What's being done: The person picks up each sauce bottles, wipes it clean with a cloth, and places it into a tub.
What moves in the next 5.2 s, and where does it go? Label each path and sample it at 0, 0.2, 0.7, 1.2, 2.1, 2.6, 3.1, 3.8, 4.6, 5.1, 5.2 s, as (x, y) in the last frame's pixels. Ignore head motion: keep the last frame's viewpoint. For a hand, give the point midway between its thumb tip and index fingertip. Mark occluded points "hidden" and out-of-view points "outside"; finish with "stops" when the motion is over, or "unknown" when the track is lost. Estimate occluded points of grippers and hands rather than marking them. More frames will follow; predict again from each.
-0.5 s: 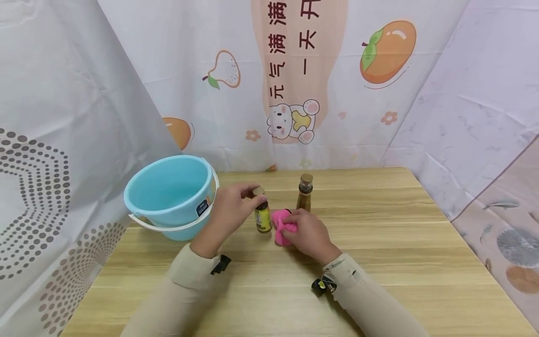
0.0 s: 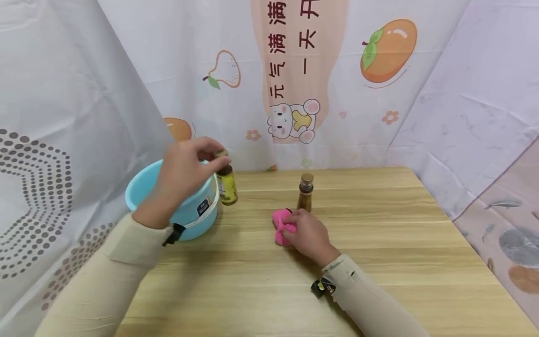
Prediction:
small sauce bottle with yellow label: (226, 181) (208, 170) (184, 156) (182, 164) (191, 178) (193, 185) stops
pink cleaning cloth: (282, 227) (282, 227) (282, 227) (282, 226) (282, 226) (282, 226) (282, 226) (286, 227) (337, 210) (347, 206) (346, 206)
left hand: (224, 158) (207, 146) (180, 125) (179, 140) (190, 162) (188, 172) (188, 175) (184, 164) (259, 158) (309, 178) (310, 180)
right hand: (281, 229) (280, 229) (281, 229) (280, 230) (280, 229) (281, 229) (281, 229) (285, 229) (344, 207) (354, 201) (352, 202)

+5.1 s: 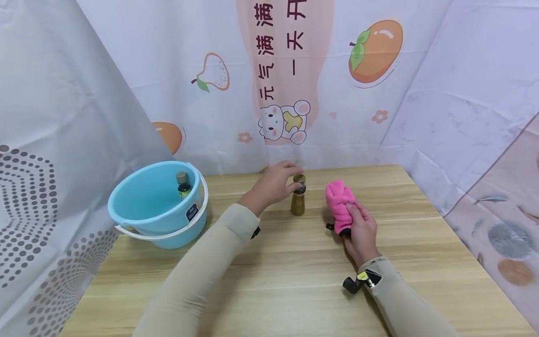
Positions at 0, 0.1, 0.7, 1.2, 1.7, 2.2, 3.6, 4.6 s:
small brown sauce bottle with gold cap: (298, 196) (298, 196) (282, 208) (280, 219) stops
pink cleaning cloth: (340, 206) (338, 206) (322, 212) (304, 216) (294, 208) (296, 211) (295, 223) (301, 211)
left hand: (301, 179) (303, 181) (285, 192) (281, 203) (281, 203) (281, 204) (281, 206) (279, 208)
right hand: (347, 201) (345, 202) (327, 207) (309, 209) (288, 209) (290, 214) (290, 227) (295, 210)

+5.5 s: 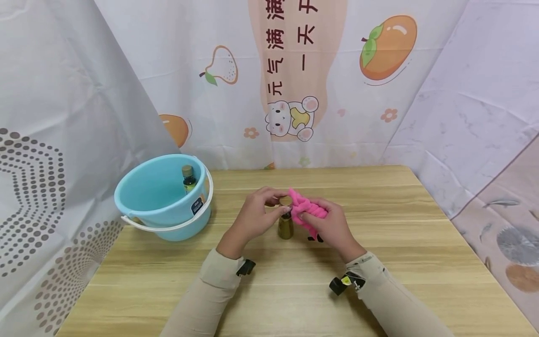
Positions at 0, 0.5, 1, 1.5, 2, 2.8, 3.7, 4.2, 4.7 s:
pink cleaning cloth: (306, 211) (304, 216) (303, 221) (302, 222) (304, 215) (305, 213) (301, 221) (302, 221) (304, 215)
right hand: (300, 211) (298, 217) (297, 222) (296, 222) (298, 214) (299, 211) (295, 223) (296, 223) (299, 217)

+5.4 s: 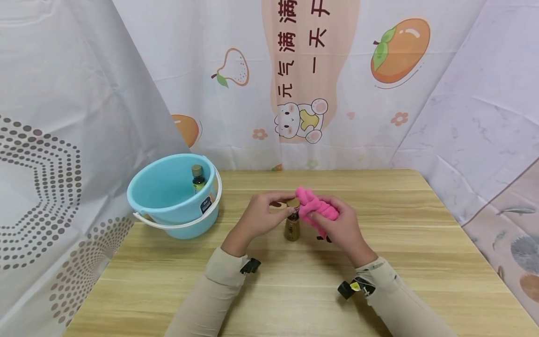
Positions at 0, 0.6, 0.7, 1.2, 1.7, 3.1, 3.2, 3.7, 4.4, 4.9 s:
pink cleaning cloth: (314, 209) (312, 214) (312, 213) (311, 216) (310, 225) (313, 215) (313, 213) (312, 214) (310, 220) (308, 226)
right hand: (311, 208) (304, 211) (304, 209) (304, 214) (301, 222) (309, 211) (310, 209) (306, 212) (303, 218) (301, 224)

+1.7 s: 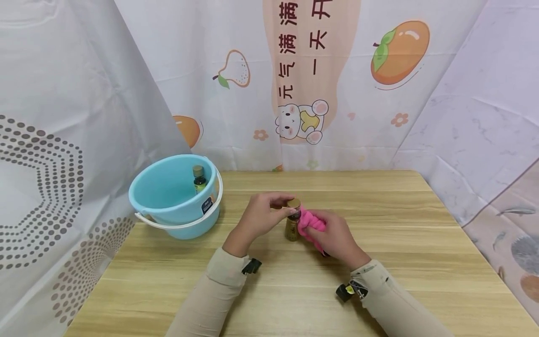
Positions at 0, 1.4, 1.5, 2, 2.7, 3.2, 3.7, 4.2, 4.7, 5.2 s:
pink cleaning cloth: (310, 226) (313, 215) (314, 213) (312, 214) (310, 221) (309, 226) (309, 228) (310, 224) (311, 217) (310, 217)
right hand: (301, 223) (310, 212) (310, 210) (306, 212) (303, 218) (302, 224) (303, 225) (304, 222) (308, 213) (305, 215)

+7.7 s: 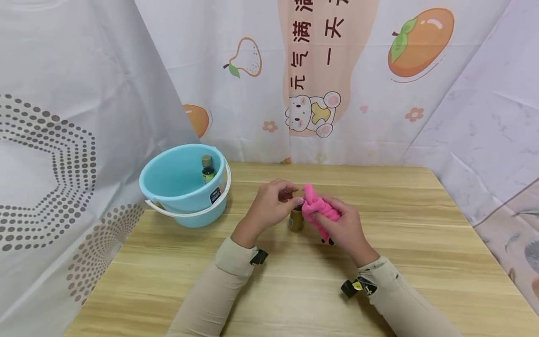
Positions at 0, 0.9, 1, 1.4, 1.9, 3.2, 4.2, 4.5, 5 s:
pink cleaning cloth: (318, 209) (316, 217) (315, 218) (315, 221) (314, 222) (320, 208) (317, 215) (316, 216) (316, 222)
right hand: (314, 207) (309, 214) (308, 215) (308, 218) (309, 220) (316, 204) (309, 212) (309, 214) (308, 218)

